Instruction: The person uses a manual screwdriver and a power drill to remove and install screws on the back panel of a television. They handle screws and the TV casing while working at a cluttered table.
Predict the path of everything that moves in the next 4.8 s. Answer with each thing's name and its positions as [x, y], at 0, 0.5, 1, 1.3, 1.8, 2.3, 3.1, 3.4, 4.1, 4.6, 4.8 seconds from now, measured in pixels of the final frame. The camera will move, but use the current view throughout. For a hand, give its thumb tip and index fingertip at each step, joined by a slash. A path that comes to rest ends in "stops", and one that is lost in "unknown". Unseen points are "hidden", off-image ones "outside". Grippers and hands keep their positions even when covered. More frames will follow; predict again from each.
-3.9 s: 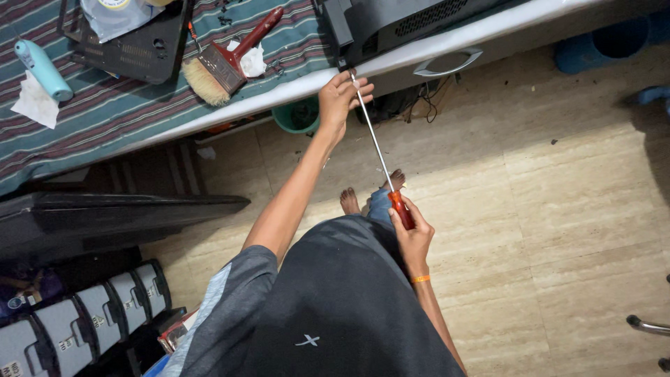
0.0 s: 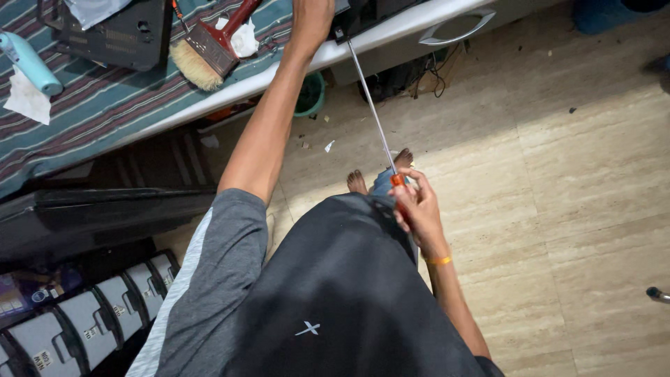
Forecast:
long red-handled screwdriver: [380, 134] [387, 138] [418, 156] [421, 187] [484, 51] outside outside outside outside stops
bunch of small black screws: outside outside outside outside outside outside outside outside outside outside [231, 14]
right hand: [406, 186]/[403, 171] [416, 181]/[399, 171] [432, 207]/[433, 190] [440, 214]/[442, 192] [477, 74]/[489, 24] outside outside outside [253, 23]/[229, 9] outside outside

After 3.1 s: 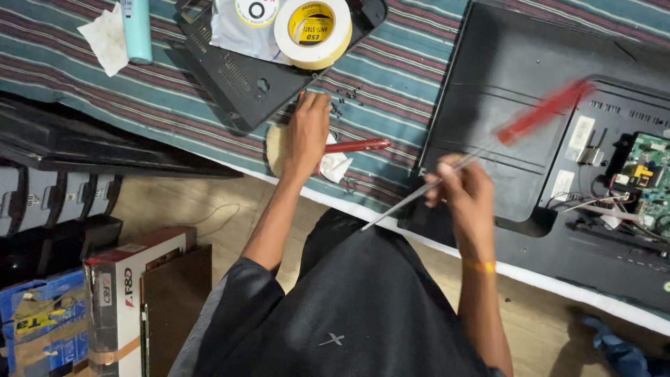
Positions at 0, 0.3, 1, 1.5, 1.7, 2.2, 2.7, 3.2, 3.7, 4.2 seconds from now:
long red-handled screwdriver: [482, 153] [401, 131] [393, 129] stops
bunch of small black screws: [344, 101] [344, 101] [358, 98] [368, 96] [338, 122] [343, 136] [423, 161] [561, 259] [606, 280] [631, 280]
left hand: [328, 107]/[329, 97] [345, 120]/[340, 93] [319, 113]/[323, 100] [313, 109]/[322, 103] [329, 112]/[342, 108] [331, 124]/[342, 125] [420, 138]/[428, 132] [554, 231]/[557, 230] [601, 250]/[601, 247] [621, 258]/[619, 246]
right hand: [444, 170]/[443, 168] [394, 132]/[405, 126] [348, 129]/[339, 104] [365, 100]/[361, 95] [349, 116]/[343, 107] [367, 138]/[364, 126] [639, 225]/[651, 216] outside outside outside

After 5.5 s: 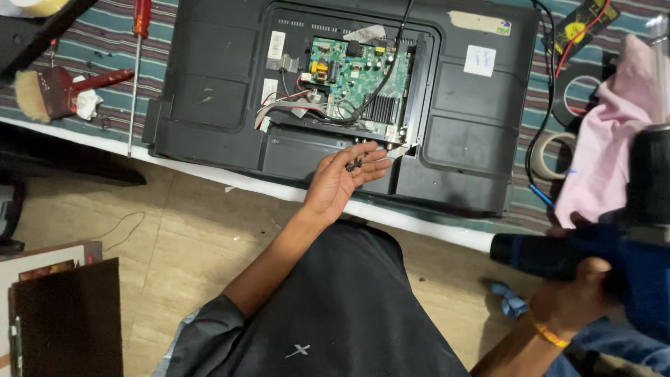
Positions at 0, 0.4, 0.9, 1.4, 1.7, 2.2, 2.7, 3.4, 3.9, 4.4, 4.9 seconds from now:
blue and black cordless drill: [641, 220] [511, 290] [448, 310] [439, 331] [460, 339] [563, 341] [606, 340] [597, 321] [559, 290] [607, 291] [611, 266]
bunch of small black screws: [354, 164] [340, 181] [321, 182] [331, 201] [349, 202] [429, 208] [473, 212] [483, 209] [512, 262] [465, 247] [447, 237]
left hand: [351, 147]/[374, 146] [344, 163]/[356, 166] [316, 167]/[344, 167] [334, 184]/[347, 187] [356, 186]/[371, 189] [445, 194]/[449, 192] [484, 193]/[493, 199] [486, 187]/[504, 202] [561, 252]/[555, 256] [480, 232]/[493, 236] [455, 221]/[471, 224]
right hand: [599, 272]/[602, 235] [472, 305]/[509, 289] [414, 327]/[442, 302] [403, 348]/[432, 329] [420, 351]/[446, 336] [523, 353]/[542, 337] [565, 366]/[597, 342] [558, 341]/[584, 323] [520, 299]/[549, 291] [577, 311]/[602, 296] [586, 291]/[620, 276]

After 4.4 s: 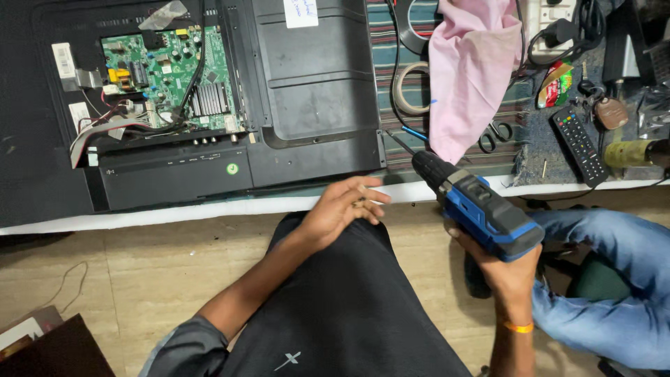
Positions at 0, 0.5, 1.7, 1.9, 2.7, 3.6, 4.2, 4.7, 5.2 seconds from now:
blue and black cordless drill: [476, 206] [471, 183] [458, 124] [456, 125] [499, 211] [516, 227] [474, 217] [462, 188] [458, 166]
bunch of small black screws: [355, 204] [336, 201] [332, 203] [331, 204] [343, 142] [359, 146] [318, 164] [319, 172] [318, 182]
left hand: [363, 186]/[380, 183] [336, 183]/[357, 179] [346, 186]/[361, 188] [344, 187]/[347, 188] [348, 118]/[363, 115] [372, 126]/[388, 123] [323, 137]/[338, 137] [325, 145]/[340, 147] [322, 157]/[337, 158]
right hand: [456, 233]/[475, 211] [456, 213]/[482, 189] [461, 164]/[483, 135] [456, 165]/[482, 137] [481, 254]/[502, 221] [495, 266]/[514, 239] [471, 252]/[486, 221] [472, 229]/[482, 189] [472, 204]/[491, 176]

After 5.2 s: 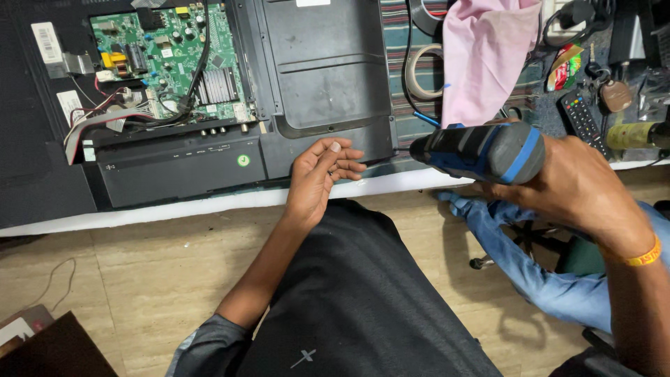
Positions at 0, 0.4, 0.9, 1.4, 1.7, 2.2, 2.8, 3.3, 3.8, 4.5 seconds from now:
blue and black cordless drill: [476, 152] [472, 158] [496, 166] [498, 186] [487, 186] [481, 186] [461, 213] [439, 224] [445, 216] [475, 209]
bunch of small black screws: [331, 171] [341, 178] [319, 157] [327, 146] [320, 141] [302, 115] [298, 130] [294, 129] [298, 128] [301, 126]
left hand: [335, 144]/[350, 145] [347, 154]/[359, 151] [316, 136]/[335, 131] [319, 121]/[331, 125] [313, 115]/[326, 122] [289, 98]/[315, 84] [297, 98]/[316, 116] [296, 95]/[314, 119] [299, 94]/[319, 114] [307, 95]/[329, 104]
right hand: [492, 190]/[510, 161] [494, 190]/[489, 136] [514, 210]/[517, 145] [503, 234]/[518, 174] [481, 231]/[506, 179] [457, 227]/[483, 195] [431, 249]/[452, 217] [418, 259]/[443, 222] [418, 253]/[439, 226] [445, 246]/[468, 214]

